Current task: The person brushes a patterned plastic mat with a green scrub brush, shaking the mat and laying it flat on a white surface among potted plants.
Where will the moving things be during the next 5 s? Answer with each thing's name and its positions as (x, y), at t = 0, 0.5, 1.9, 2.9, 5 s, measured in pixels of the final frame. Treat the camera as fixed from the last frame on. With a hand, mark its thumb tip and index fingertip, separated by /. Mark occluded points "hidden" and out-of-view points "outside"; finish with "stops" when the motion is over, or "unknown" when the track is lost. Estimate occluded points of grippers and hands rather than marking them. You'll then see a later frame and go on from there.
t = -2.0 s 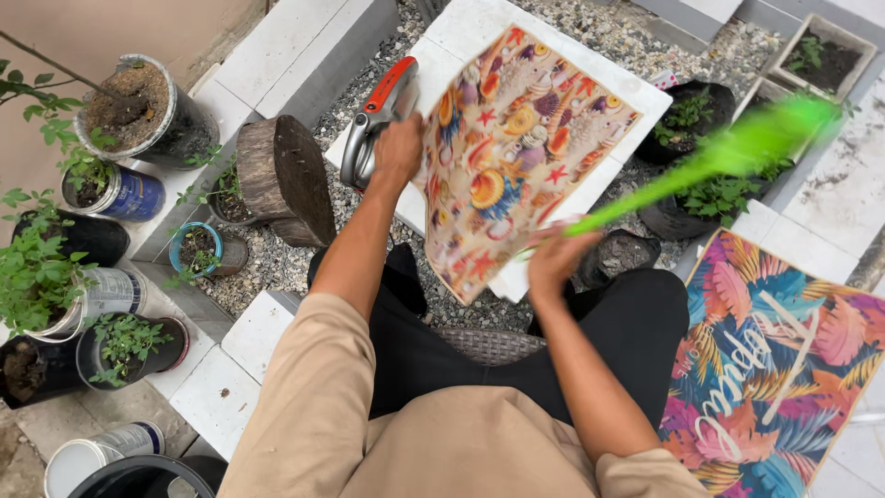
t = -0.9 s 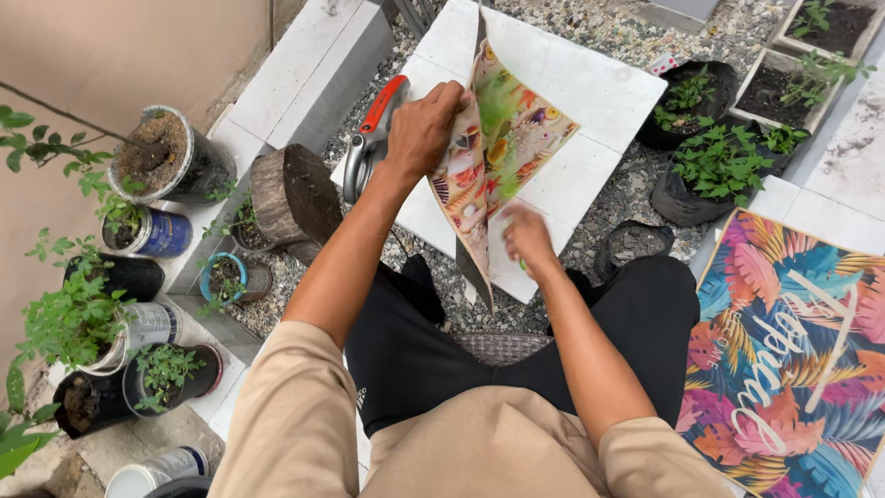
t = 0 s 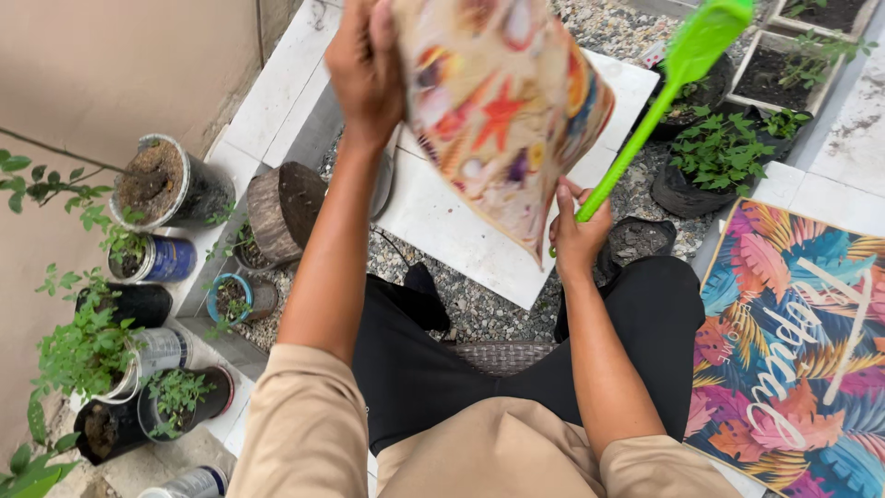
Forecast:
seashell-patterned mat: (498, 97) (489, 165) (445, 138) (452, 137) (460, 112)
green long-handled scrub brush: (657, 111) (529, 176) (482, 177) (628, 173) (558, 186)
left hand: (385, 20)/(389, 32) (394, 167)/(382, 165) (371, 194)/(354, 199) (393, 104)/(395, 99) (357, 38)/(342, 37)
right hand: (563, 189)/(582, 202) (537, 220)/(530, 230) (496, 237)/(503, 251) (531, 244)/(525, 245) (542, 222)/(538, 232)

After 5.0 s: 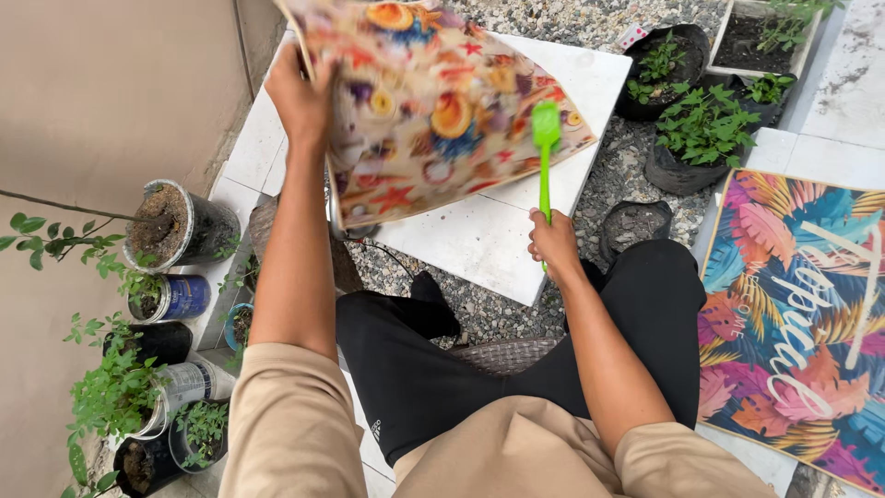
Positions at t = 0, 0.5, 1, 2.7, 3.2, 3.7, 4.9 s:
seashell-patterned mat: (436, 111) (379, 131) (333, 149) hidden (439, 132) (420, 149) (411, 94)
green long-handled scrub brush: (545, 173) (569, 142) (690, 108) (576, 128) (558, 167) (541, 144) (458, 148)
right hand: (532, 210)/(530, 221) (576, 201)/(586, 209) (684, 145)/(708, 154) (545, 223)/(547, 220) (546, 231)/(553, 229) (527, 246)/(538, 238) (477, 208)/(474, 213)

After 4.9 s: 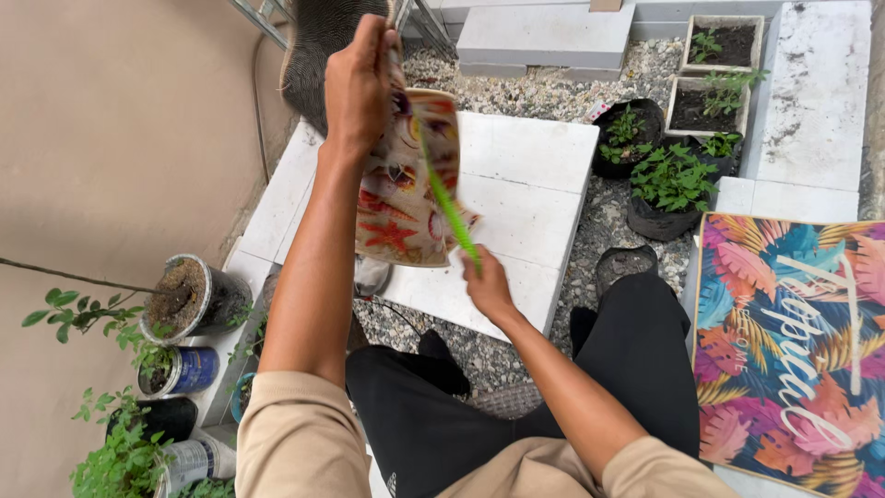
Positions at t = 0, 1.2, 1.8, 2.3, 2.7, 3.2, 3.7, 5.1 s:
seashell-patterned mat: (401, 152) (411, 153) (380, 171) (360, 204) (361, 155) (400, 242) (394, 202) (410, 208)
green long-handled scrub brush: (445, 201) (619, 166) (462, 203) (421, 197) (457, 189) (486, 196) (505, 180) (521, 164)
left hand: (388, 31)/(382, 38) (360, 11)/(355, 15) (324, 85)/(316, 91) (350, 100)/(328, 96) (271, 71)/(249, 79) (322, 201)/(319, 197) (340, 173)/(345, 154) (388, 139)/(375, 100)
right hand: (466, 251)/(464, 257) (532, 236)/(534, 233) (460, 269)/(470, 263) (437, 251)/(443, 251) (463, 260)/(473, 252) (462, 272)/(468, 267) (465, 249)/(467, 252) (506, 223)/(513, 222)

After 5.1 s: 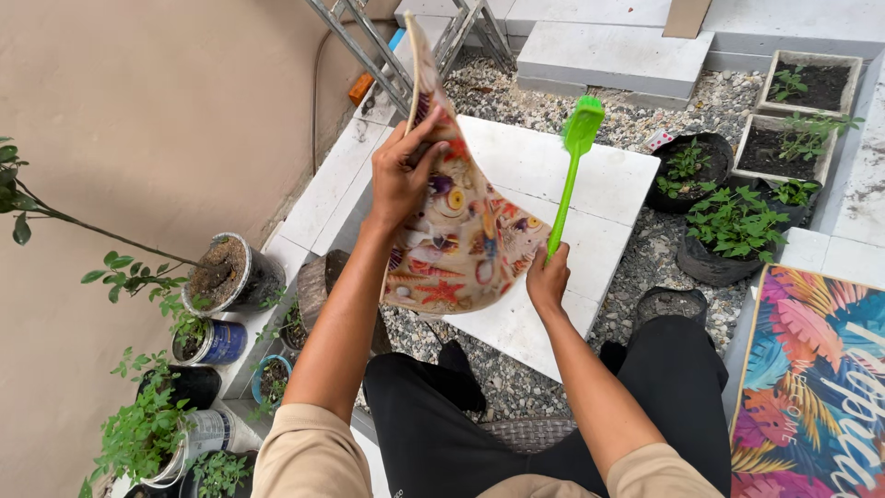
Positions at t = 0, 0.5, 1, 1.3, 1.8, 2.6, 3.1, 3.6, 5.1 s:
seashell-patterned mat: (454, 221) (420, 261) (435, 264) (445, 243) (499, 219) (483, 224) (484, 226) (483, 227) (494, 223)
green long-handled scrub brush: (568, 187) (515, 228) (526, 220) (532, 220) (579, 184) (545, 181) (599, 205) (608, 218) (502, 243)
left hand: (443, 147)/(437, 107) (348, 231)/(345, 219) (363, 245)/(354, 228) (369, 221)/(367, 202) (440, 211)/(435, 186) (501, 283)/(498, 236) (497, 281)/(495, 244) (484, 308)/(489, 275) (403, 283)/(393, 282)
right hand: (542, 244)/(549, 245) (515, 277)/(523, 277) (534, 272)/(546, 260) (544, 268)/(553, 264) (574, 237)/(587, 236) (559, 234)/(567, 244) (605, 242)/(616, 253) (603, 263)/(621, 274) (518, 293)/(518, 292)

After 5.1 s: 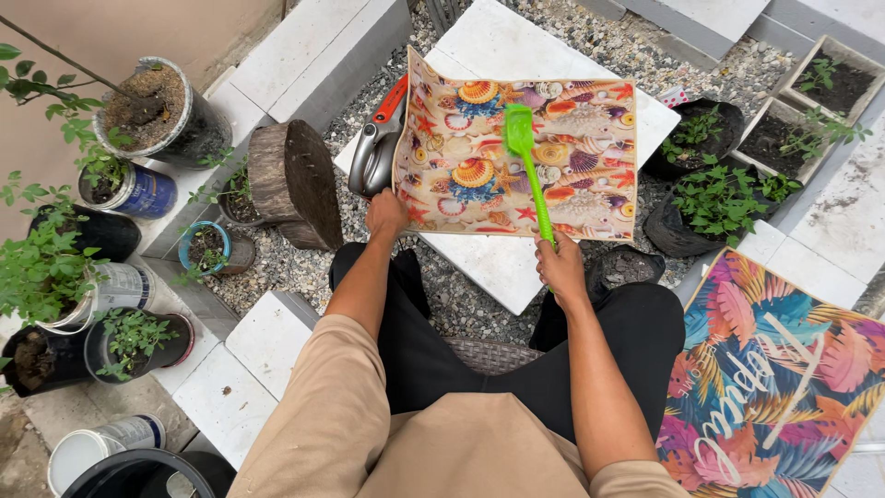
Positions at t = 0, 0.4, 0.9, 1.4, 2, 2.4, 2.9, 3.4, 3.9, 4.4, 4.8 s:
seashell-patterned mat: (514, 155) (537, 141) (564, 145) (575, 134) (534, 125) (534, 140) (543, 95) (544, 85) (551, 93) (499, 66) (551, 5)
green long-handled scrub brush: (532, 180) (713, 185) (634, 191) (509, 194) (569, 186) (493, 185) (528, 177) (558, 175) (749, 170) (561, 179) (650, 183)
left hand: (401, 197)/(389, 194) (433, 127)/(435, 120) (500, 53)/(509, 45) (520, 38)/(528, 27) (448, 64)/(462, 61) (437, 43)/(451, 39) outside outside outside outside outside
right hand: (536, 238)/(534, 237) (601, 227)/(585, 234) (556, 248)/(547, 258) (504, 253)/(501, 267) (524, 253)/(518, 263) (487, 253)/(484, 268) (511, 242)/(504, 254) (544, 247)/(530, 250) (668, 218)/(658, 222) (506, 252)/(495, 252) (565, 243)/(560, 250)

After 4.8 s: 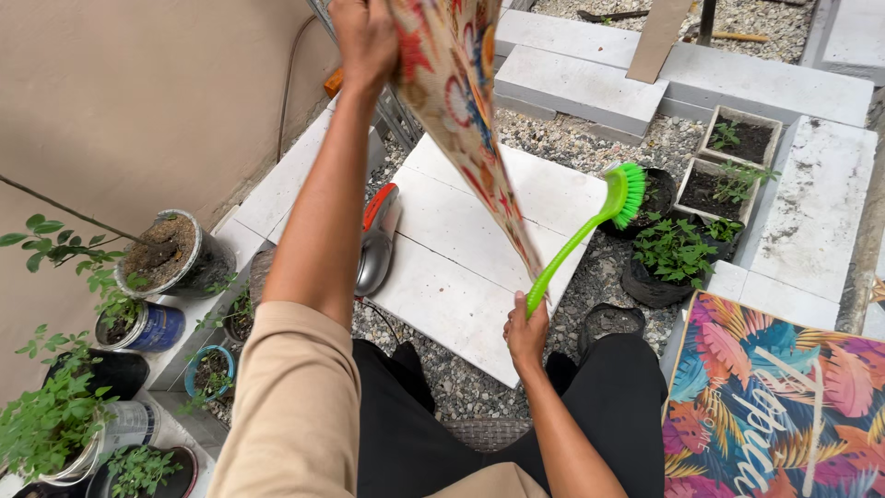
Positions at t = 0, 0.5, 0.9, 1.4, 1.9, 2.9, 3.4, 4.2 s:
seashell-patterned mat: (463, 111) (436, 182) (423, 167) (413, 167) (405, 125) (486, 35) (488, 26) (492, 44)
green long-handled scrub brush: (581, 232) (558, 235) (532, 221) (531, 173) (658, 220) (655, 190) (447, 203) (527, 186)
left hand: outside (382, 86)/(379, 91) (383, 76)/(402, 38) (366, 14)/(363, 16) outside outside outside outside
right hand: (519, 293)/(518, 302) (518, 294)/(512, 305) (504, 285)/(490, 292) (496, 240)/(484, 246) (569, 235)/(557, 232) (552, 203)/(543, 207) (539, 235)/(530, 239) (488, 239)/(485, 247)

